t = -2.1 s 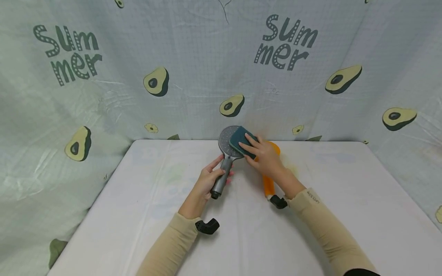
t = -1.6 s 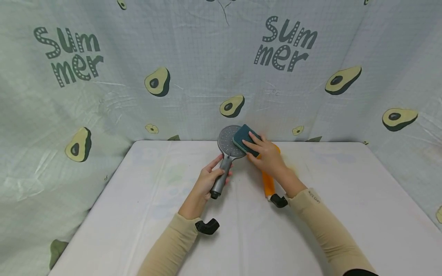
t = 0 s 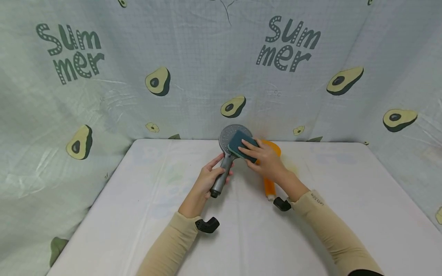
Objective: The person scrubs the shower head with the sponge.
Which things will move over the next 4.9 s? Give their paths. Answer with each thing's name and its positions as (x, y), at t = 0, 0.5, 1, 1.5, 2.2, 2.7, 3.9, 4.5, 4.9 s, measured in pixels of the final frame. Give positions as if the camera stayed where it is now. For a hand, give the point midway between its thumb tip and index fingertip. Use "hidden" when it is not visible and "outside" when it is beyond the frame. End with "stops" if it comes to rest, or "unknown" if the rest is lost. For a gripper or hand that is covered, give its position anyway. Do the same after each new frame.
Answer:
teal and green sponge: (242, 146) (252, 138) (251, 140) (250, 143) (255, 136) (252, 135) (246, 134) (240, 135) (253, 131)
right hand: (241, 154) (247, 146) (247, 148) (247, 151) (250, 144) (246, 142) (240, 140) (235, 143) (247, 137)

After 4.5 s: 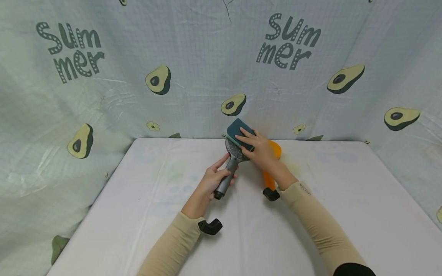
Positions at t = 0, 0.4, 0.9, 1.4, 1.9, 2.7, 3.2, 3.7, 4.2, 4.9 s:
teal and green sponge: (240, 133) (253, 130) (235, 138) (252, 130) (250, 130) (243, 136) (238, 143) (235, 147) (242, 144) (242, 146)
right hand: (235, 141) (247, 135) (231, 146) (246, 137) (244, 135) (238, 143) (235, 153) (233, 156) (239, 154) (239, 156)

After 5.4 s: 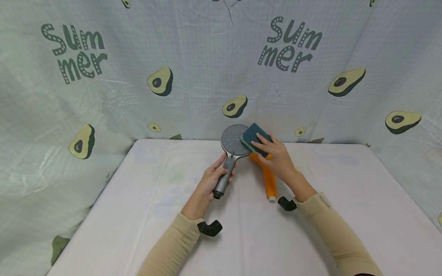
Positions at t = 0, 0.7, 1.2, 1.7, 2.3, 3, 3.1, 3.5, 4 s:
gray shower head: (232, 155) (232, 156) (233, 157) (234, 157) (235, 157) (235, 158) (234, 157) (226, 154) (222, 153)

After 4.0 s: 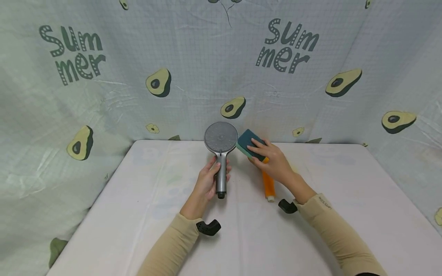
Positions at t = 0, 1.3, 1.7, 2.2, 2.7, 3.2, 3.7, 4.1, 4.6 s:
gray shower head: (221, 153) (208, 155) (207, 156) (212, 157) (212, 156) (207, 153) (209, 153) (211, 154) (206, 153)
teal and green sponge: (251, 145) (240, 160) (240, 163) (235, 162) (236, 164) (238, 165) (231, 162) (237, 164) (236, 165)
left hand: (215, 158) (204, 154) (202, 154) (207, 155) (205, 155) (199, 151) (200, 152) (204, 153) (201, 152)
right hand: (247, 154) (238, 169) (239, 171) (234, 171) (235, 173) (236, 174) (229, 172) (236, 174) (236, 174)

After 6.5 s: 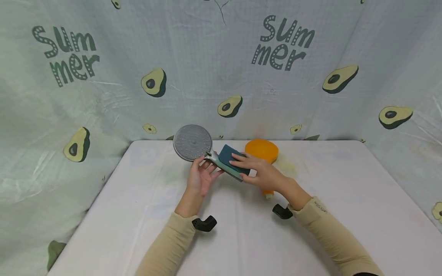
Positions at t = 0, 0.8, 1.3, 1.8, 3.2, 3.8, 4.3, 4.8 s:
gray shower head: (208, 153) (205, 154) (200, 151) (195, 149) (205, 153) (202, 151) stops
teal and green sponge: (233, 161) (229, 160) (236, 158) (238, 159) (238, 162) (233, 157) (223, 158) (225, 158)
left hand: (204, 154) (202, 154) (196, 151) (192, 149) (201, 153) (197, 151) (199, 152) (195, 151)
right hand: (233, 170) (228, 170) (234, 168) (236, 166) (237, 162) (230, 169) (221, 172) (222, 172)

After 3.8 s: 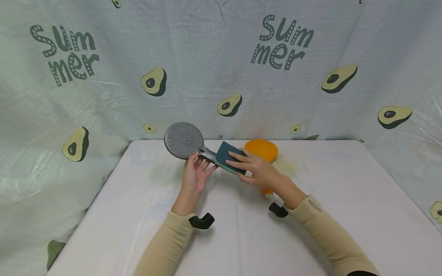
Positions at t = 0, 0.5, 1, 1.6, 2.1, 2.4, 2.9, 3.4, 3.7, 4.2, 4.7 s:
teal and green sponge: (231, 157) (222, 158) (223, 158) (228, 159) (232, 157) (239, 155) (231, 154) (231, 154) (231, 155) (229, 155) (234, 155)
right hand: (229, 169) (220, 172) (221, 171) (227, 172) (231, 167) (239, 161) (231, 162) (231, 161) (230, 164) (229, 165) (233, 165)

